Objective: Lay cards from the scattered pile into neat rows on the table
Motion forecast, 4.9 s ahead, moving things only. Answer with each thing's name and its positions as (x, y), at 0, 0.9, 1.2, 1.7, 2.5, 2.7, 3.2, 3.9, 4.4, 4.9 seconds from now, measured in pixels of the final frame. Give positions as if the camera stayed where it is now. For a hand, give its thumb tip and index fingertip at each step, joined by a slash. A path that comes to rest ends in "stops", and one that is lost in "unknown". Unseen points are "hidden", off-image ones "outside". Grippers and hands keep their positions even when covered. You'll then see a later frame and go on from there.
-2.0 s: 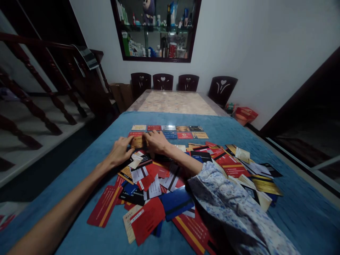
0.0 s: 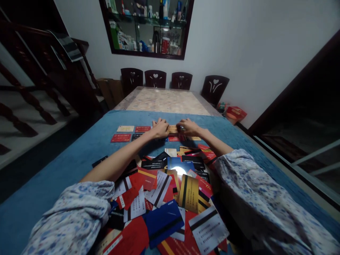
black card with white text: (100, 161) (100, 161) (100, 161) (100, 161) (100, 161) (100, 161) (100, 161) (100, 161) (100, 161) (99, 173)
left hand: (168, 133)/(169, 131) (169, 133)/(168, 132) (168, 133)/(168, 133) (169, 132)/(169, 133) (161, 130)/(166, 129) (157, 131)/(163, 130) (151, 133)/(157, 132) (124, 144)/(131, 142) (103, 156)/(112, 153) (91, 172)/(110, 161)
right hand: (181, 134)/(178, 130) (181, 132)/(177, 128) (181, 133)/(177, 129) (181, 132)/(177, 129) (180, 130)/(176, 126) (178, 130)/(176, 127) (175, 131)/(173, 130) (166, 131)/(162, 126) (135, 148)/(130, 143) (111, 171)/(108, 164)

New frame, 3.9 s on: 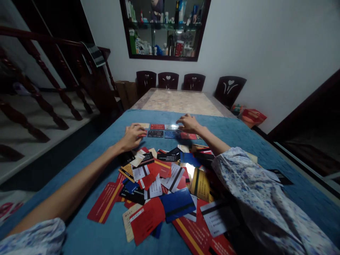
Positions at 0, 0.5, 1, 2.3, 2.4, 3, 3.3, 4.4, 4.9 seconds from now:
black card with white text: (125, 157) (125, 157) (124, 159) (124, 155) (124, 154) (126, 146) (127, 145) (140, 138) (152, 131)
left hand: (142, 137)/(147, 136) (125, 146)/(131, 145) (115, 159)/(130, 151) (122, 153)/(123, 153) (122, 152)/(123, 152) (121, 146)/(125, 140) (123, 149)/(125, 142) (134, 144)/(139, 134) (146, 137)/(150, 128)
right hand: (179, 128)/(175, 124) (151, 141)/(147, 137) (132, 159)/(129, 153) (130, 153)/(134, 153) (131, 151)/(134, 152) (139, 146)/(133, 141) (140, 149)/(134, 139) (149, 144)/(147, 134) (159, 137)/(156, 129)

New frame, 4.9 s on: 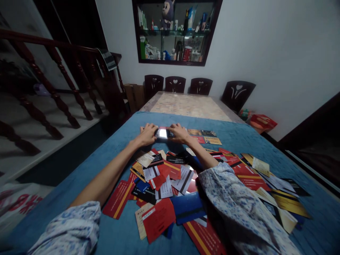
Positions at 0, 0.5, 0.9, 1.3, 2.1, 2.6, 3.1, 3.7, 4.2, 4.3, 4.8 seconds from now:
left hand: (155, 138)/(159, 130) (158, 139)/(161, 133) (158, 139)/(161, 135) (158, 139)/(161, 136) (158, 139)/(161, 136) (158, 136)/(160, 136) (150, 141)/(153, 143) (138, 154)/(142, 152) (136, 161)/(143, 153) stops
right hand: (167, 139)/(165, 131) (169, 140)/(168, 133) (169, 140)/(169, 134) (169, 140)/(169, 135) (169, 140)/(169, 135) (170, 135)/(169, 135) (168, 135)/(165, 136) (153, 153)/(153, 150) (145, 167)/(150, 156) (145, 168)/(150, 156) (145, 168)/(146, 156)

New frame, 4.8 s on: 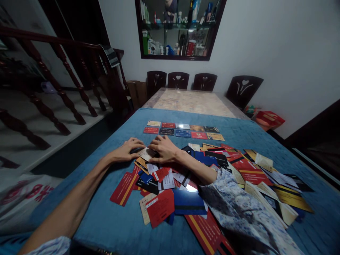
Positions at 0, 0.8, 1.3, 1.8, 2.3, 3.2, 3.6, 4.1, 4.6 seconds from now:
black VIP card with cream back: (147, 154) (145, 150) (146, 145) (147, 144) (148, 144) (147, 140) (148, 139) (150, 140) (150, 142)
left hand: (140, 155)/(146, 150) (139, 148)/(141, 148) (139, 146)/(143, 144) (139, 145)/(146, 140) (142, 144)/(145, 142) (144, 144)/(144, 143) (145, 145)/(146, 143) (142, 143)/(145, 135) (144, 145)/(147, 138)
right hand: (148, 161)/(149, 150) (149, 149)/(148, 148) (155, 146)/(149, 140) (157, 147)/(150, 139) (156, 147)/(150, 139) (154, 145)/(153, 145) (156, 142)/(153, 142) (156, 140)/(154, 138) (158, 143)/(154, 137)

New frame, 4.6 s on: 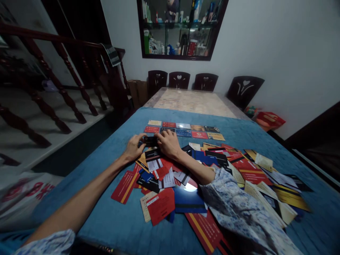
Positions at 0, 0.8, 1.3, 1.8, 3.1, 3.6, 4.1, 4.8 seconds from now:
black VIP card with cream back: (151, 141) (151, 139) (150, 140) (150, 141) (168, 144) (178, 140) (194, 135) (211, 124)
left hand: (144, 144)/(147, 138) (146, 145)/(148, 136) (145, 147)/(146, 136) (144, 147)/(146, 136) (161, 149)/(164, 140) (170, 145)/(173, 136) (185, 140)/(189, 132) (205, 128)/(206, 124)
right hand: (158, 142)/(154, 137) (158, 144)/(155, 134) (157, 145)/(155, 134) (157, 145)/(156, 136) (178, 150)/(174, 139) (186, 148)/(183, 136) (201, 143)/(197, 133) (220, 131)/(215, 124)

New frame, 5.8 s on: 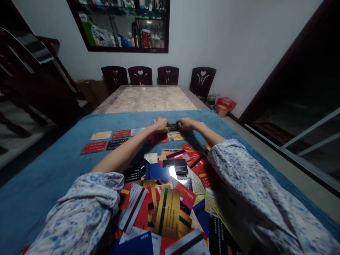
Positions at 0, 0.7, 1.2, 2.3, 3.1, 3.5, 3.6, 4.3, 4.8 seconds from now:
black card with magnetic stripe: (107, 179) (107, 179) (107, 179) (107, 179) (107, 178) (108, 179) (109, 178) (106, 170) (108, 167)
left hand: (167, 132)/(168, 129) (165, 132)/(167, 130) (158, 131)/(162, 126) (102, 167)/(109, 162) (83, 200)/(91, 189) (80, 206)/(91, 192) (79, 206)/(90, 193) (72, 185)/(85, 180) (79, 183)/(89, 170)
right hand: (181, 131)/(175, 125) (181, 131)/(175, 127) (181, 129)/(175, 123) (136, 154)/(130, 154) (101, 196)/(101, 180) (102, 196)/(101, 181) (102, 196)/(102, 181) (102, 173)/(103, 172) (109, 174)/(99, 169)

